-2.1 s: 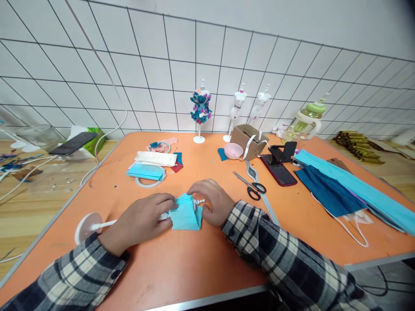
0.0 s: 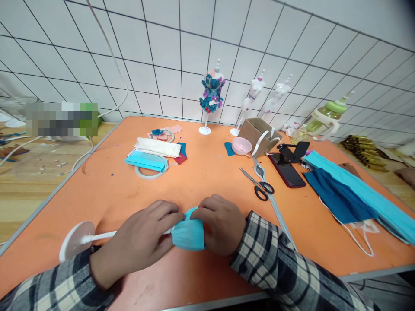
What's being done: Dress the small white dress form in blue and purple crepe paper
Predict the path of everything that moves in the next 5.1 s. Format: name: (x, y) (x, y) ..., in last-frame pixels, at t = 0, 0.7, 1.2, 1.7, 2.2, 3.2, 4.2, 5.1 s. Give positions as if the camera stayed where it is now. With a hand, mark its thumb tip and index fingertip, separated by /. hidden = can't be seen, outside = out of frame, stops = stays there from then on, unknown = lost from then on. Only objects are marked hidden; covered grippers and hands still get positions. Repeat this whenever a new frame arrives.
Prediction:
light blue crepe paper piece with ragged edge: (189, 232) (189, 235) (188, 237) (194, 239) (193, 238) (190, 234) (189, 245) (192, 232)

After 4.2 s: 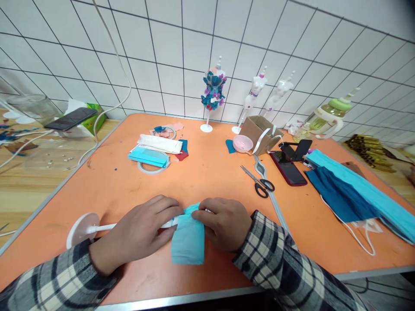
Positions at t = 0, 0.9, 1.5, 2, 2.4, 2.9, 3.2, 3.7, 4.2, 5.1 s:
light blue crepe paper piece with ragged edge: (188, 238) (191, 225) (188, 233) (190, 229) (191, 230) (191, 231) (190, 233) (189, 227) (189, 230) (188, 223)

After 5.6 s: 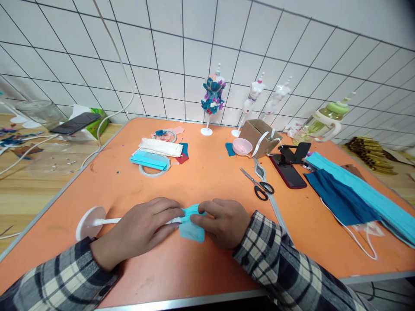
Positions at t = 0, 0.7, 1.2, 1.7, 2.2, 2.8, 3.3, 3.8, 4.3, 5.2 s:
light blue crepe paper piece with ragged edge: (192, 225) (189, 225) (191, 226) (190, 228) (191, 226) (192, 218) (188, 216) (187, 214) stops
left hand: (176, 223)/(185, 215) (175, 222)/(185, 216) (175, 221)/(184, 215) (175, 218)/(184, 217) (182, 213)/(181, 212) (172, 217)/(185, 213) (172, 215)/(185, 212) (172, 218)/(183, 212) (174, 213)/(181, 214) (171, 217)/(178, 212)
right hand: (199, 220)/(194, 220) (200, 219)/(190, 215) (202, 217)/(192, 217) (198, 221)/(195, 220) (203, 224)/(192, 217) (202, 211)/(190, 208) (198, 218)/(194, 214) (196, 217)/(195, 215) (196, 217)/(193, 213) (201, 207)/(192, 211)

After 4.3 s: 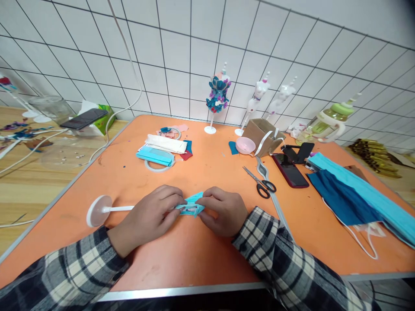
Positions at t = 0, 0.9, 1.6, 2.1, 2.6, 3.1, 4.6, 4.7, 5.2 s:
small white dress form on a stand: (127, 207) (124, 207) (126, 207) (125, 210) (175, 211) (152, 178) (158, 172) (157, 169) (154, 168)
light blue crepe paper piece with ragged edge: (191, 206) (191, 204) (189, 203) (189, 204) (188, 209) (145, 162) (172, 155) (173, 152) (167, 148)
left hand: (179, 206)/(185, 207) (176, 210)/(183, 205) (184, 208)/(180, 206) (184, 205)/(180, 205) (188, 218)/(185, 214) (142, 180)/(171, 172) (173, 161)/(164, 156) (171, 160)/(161, 154) (170, 161)/(160, 151)
right hand: (200, 210)/(197, 206) (205, 201)/(195, 205) (199, 204)/(194, 203) (200, 204)/(194, 207) (199, 217)/(193, 220) (229, 193)/(224, 176) (183, 156)/(183, 143) (186, 153)/(188, 134) (182, 148)/(186, 151)

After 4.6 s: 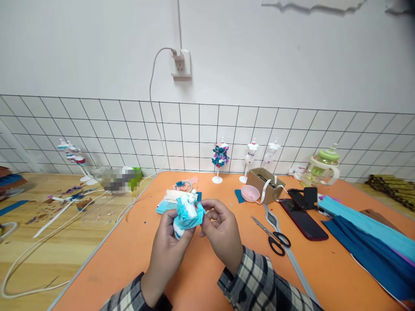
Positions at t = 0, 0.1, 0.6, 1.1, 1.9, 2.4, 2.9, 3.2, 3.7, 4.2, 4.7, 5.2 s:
small white dress form on a stand: (180, 230) (178, 227) (176, 225) (181, 222) (184, 240) (174, 248) (174, 246) (193, 234) (206, 235) (201, 234) (192, 232) (207, 246)
light blue crepe paper piece with ragged edge: (190, 215) (190, 212) (186, 209) (189, 208) (187, 214) (175, 220) (176, 217) (203, 210) (223, 227) (232, 231) (239, 222) (232, 213)
light blue crepe paper strip: hidden hidden hidden hidden hidden hidden hidden hidden hidden (209, 214) (203, 209) (214, 222)
left hand: (191, 220)/(184, 215) (189, 219)/(181, 214) (188, 218)/(181, 210) (188, 216)/(186, 211) (186, 226)/(190, 222) (174, 225)/(180, 231) (176, 223)/(181, 226) (195, 219)/(198, 202) (205, 237)/(211, 237) (205, 233)/(205, 236) (193, 221)/(204, 230) (203, 229)/(213, 239)
right hand: (198, 217)/(198, 206) (200, 215)/(201, 198) (198, 210)/(200, 210) (199, 213)/(203, 207) (183, 229)/(202, 228) (175, 243)/(197, 249) (181, 241)/(191, 240) (209, 212)/(210, 201) (229, 227)/(232, 224) (244, 229)/(244, 225) (252, 220)/(252, 218) (239, 220)/(237, 207)

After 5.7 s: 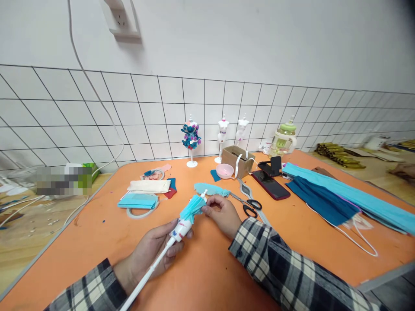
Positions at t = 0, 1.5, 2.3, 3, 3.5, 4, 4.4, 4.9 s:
small white dress form on a stand: (180, 231) (173, 233) (183, 238) (174, 223) (184, 252) (165, 253) (170, 248) (165, 249)
light blue crepe paper strip: (193, 207) (211, 208) (207, 219) (216, 239) (189, 232) (173, 226) (175, 220) (176, 225)
left hand: (180, 220)/(185, 227) (179, 218)/(183, 224) (185, 222)/(194, 224) (173, 211)/(184, 208) (181, 221)/(184, 217) (162, 221)/(180, 226) (170, 221)/(182, 211) (167, 218)/(179, 211)
right hand: (200, 208)/(207, 208) (228, 199)/(222, 192) (205, 211)/(207, 216) (206, 225)/(208, 227) (173, 214)/(179, 212) (167, 209)/(169, 203) (171, 206)/(175, 199) (171, 205)/(173, 202)

